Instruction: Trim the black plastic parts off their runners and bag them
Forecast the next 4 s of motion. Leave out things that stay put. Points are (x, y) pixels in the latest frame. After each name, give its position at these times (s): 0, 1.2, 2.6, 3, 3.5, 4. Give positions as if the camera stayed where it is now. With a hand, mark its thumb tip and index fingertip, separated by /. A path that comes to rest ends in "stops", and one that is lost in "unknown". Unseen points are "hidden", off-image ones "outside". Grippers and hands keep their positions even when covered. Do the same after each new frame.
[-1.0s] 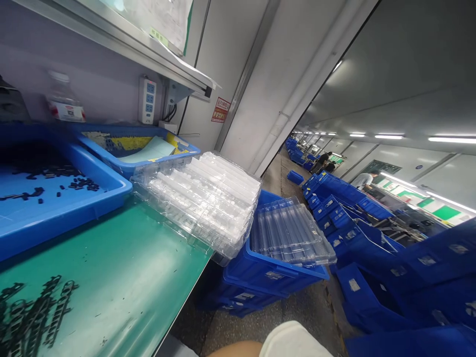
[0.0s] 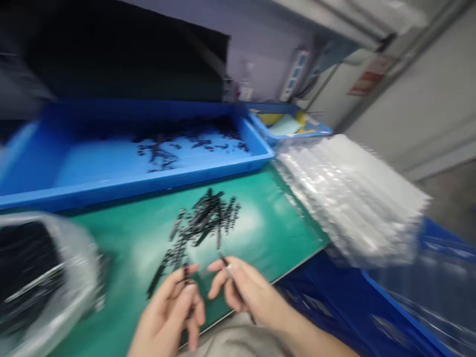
black and white craft knife: (235, 286) (228, 292) (204, 299) (203, 298) (208, 293) (209, 293)
black plastic strip: (186, 278) (186, 293) (196, 293) (195, 292) (148, 301) (129, 290)
left hand: (192, 284)/(193, 273) (191, 286)/(197, 293) (195, 295)/(197, 293) (196, 291)/(199, 292) (151, 301)/(158, 292) (132, 284)/(150, 273)
right hand: (224, 264)/(205, 273) (209, 294)/(210, 309) (211, 303)/(195, 285) (210, 302)/(194, 285) (210, 297)/(195, 286) (212, 298)/(197, 288)

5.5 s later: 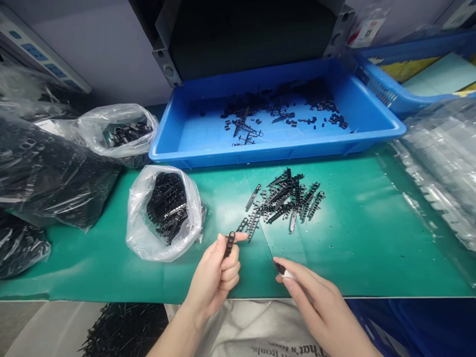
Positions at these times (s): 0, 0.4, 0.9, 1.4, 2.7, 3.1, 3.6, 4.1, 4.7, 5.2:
black and white craft knife: (284, 272) (284, 272) (283, 268) (274, 266) (273, 268) (282, 263) (297, 268) (293, 261) (296, 259) (281, 272)
black plastic strip: (229, 246) (224, 244) (230, 246) (239, 257) (242, 263) (234, 242) (244, 246) (250, 253) (246, 266) (245, 266)
black plastic strip: (241, 227) (238, 234) (252, 246) (263, 258) (263, 258) (241, 236) (248, 244) (256, 252) (255, 266) (255, 268)
black plastic strip: (254, 223) (254, 223) (254, 223) (254, 223) (254, 223) (254, 223) (252, 232) (256, 244) (268, 262) (270, 260)
left hand: (226, 231)/(240, 238) (241, 238)/(230, 246) (246, 243)/(237, 253) (258, 256)/(249, 262) (268, 259)/(255, 262) (243, 238)/(240, 229) (245, 246)/(242, 241) (248, 253)/(249, 249) (272, 268)/(269, 261) (270, 267)/(267, 259)
right hand: (287, 278)/(272, 262) (287, 279)/(271, 262) (286, 274)/(269, 257) (279, 271)/(264, 253) (280, 272)/(263, 253) (285, 268)/(268, 250) (286, 265)/(274, 249) (281, 259)/(271, 248) (284, 261)/(271, 251) (286, 278)/(269, 257)

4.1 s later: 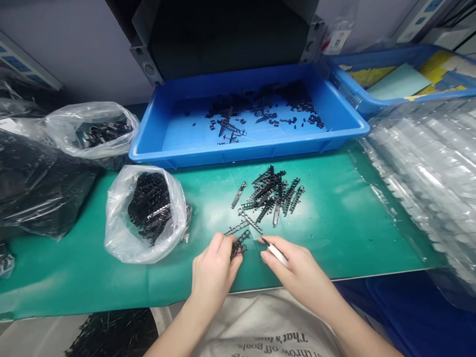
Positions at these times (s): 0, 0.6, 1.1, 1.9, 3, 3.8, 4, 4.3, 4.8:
black and white craft knife: (275, 252) (277, 249) (264, 262) (271, 251) (255, 257) (257, 255) (257, 254) (262, 250) (289, 255)
black plastic strip: (236, 249) (231, 260) (230, 261) (223, 250) (218, 249) (219, 248) (220, 249) (222, 249) (235, 233)
black plastic strip: (241, 247) (239, 259) (239, 261) hidden hidden hidden hidden hidden hidden
black plastic strip: (242, 239) (252, 254) (254, 252) hidden hidden hidden hidden hidden hidden
black plastic strip: (236, 229) (236, 229) (236, 229) (236, 231) (243, 244) (246, 242) (247, 243) (244, 242) hidden
left hand: (234, 249)/(236, 244) (255, 260)/(253, 254) (254, 259)/(251, 252) (234, 241)/(232, 240) (247, 253)/(242, 247) (250, 249)/(248, 244) (250, 248)/(248, 245) (250, 248)/(248, 243) (233, 229)/(237, 222)
right hand: (264, 251)/(255, 241) (266, 251)/(254, 244) (268, 268)/(253, 250) (273, 256)/(258, 240) (262, 262)/(245, 246) (264, 263)/(248, 243) (264, 261)/(248, 242) (269, 258)/(254, 239) (275, 249)/(265, 238)

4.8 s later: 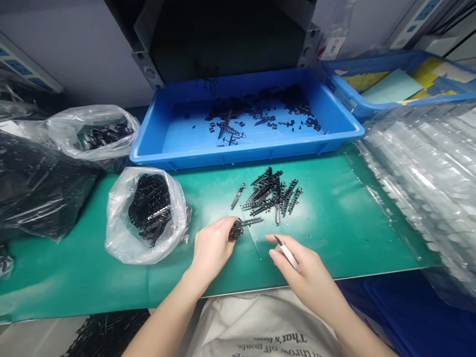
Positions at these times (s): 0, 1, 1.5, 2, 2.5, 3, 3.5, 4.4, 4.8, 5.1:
black and white craft knife: (287, 254) (271, 275) (270, 260) (269, 261) (267, 261) (272, 252) (274, 247) (294, 259) (300, 265) (302, 255)
black plastic strip: (234, 233) (224, 261) (228, 257) (230, 257) (229, 257) (227, 255) (230, 261) (144, 200) hidden hidden
black plastic strip: (250, 222) (249, 243) (256, 252) (258, 251) (258, 251) (256, 248) (257, 252) hidden hidden hidden
black plastic strip: (238, 196) (238, 196) (238, 196) (238, 196) (238, 196) (238, 196) (238, 196) (238, 196) (239, 195) (251, 237)
left hand: (233, 229)/(237, 222) (254, 245)/(261, 246) (258, 255)/(258, 265) (260, 256)/(258, 268) (260, 256)/(257, 273) (259, 254)/(257, 271) (264, 260)/(260, 277) (166, 197)/(153, 185) (229, 203)/(231, 205) (241, 247)/(237, 252)
right hand: (274, 248)/(264, 238) (258, 269)/(262, 291) (274, 263)/(256, 243) (275, 264)/(256, 244) (272, 264)/(257, 244) (277, 258)/(261, 238) (258, 253)/(257, 258) (275, 256)/(268, 259) (281, 264)/(272, 269) (281, 242)/(270, 232)

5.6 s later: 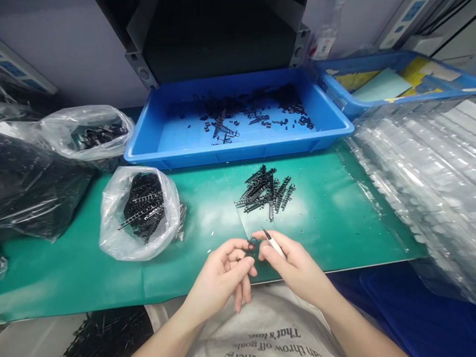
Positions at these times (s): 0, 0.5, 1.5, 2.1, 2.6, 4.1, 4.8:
black and white craft knife: (274, 245) (257, 260) (261, 256) (305, 224) (309, 220) (275, 270) (265, 255)
black plastic strip: (249, 249) (246, 250) (248, 250) (250, 241) hidden (235, 242) (234, 251)
pile of black plastic strips: (266, 191) (266, 191) (266, 191) (266, 191) (274, 193) (248, 215) (248, 215)
left hand: (256, 257)/(253, 253) (250, 256)/(247, 251) (250, 252)/(249, 256) (249, 235)/(246, 247) (272, 174)/(274, 175) (252, 232)/(250, 238) (253, 253)/(250, 244)
right hand: (263, 246)/(251, 241) (261, 262)/(246, 245) (268, 259)/(252, 243) (294, 221)/(286, 210) (289, 199)/(284, 202) (256, 243)/(261, 265) (270, 259)/(253, 239)

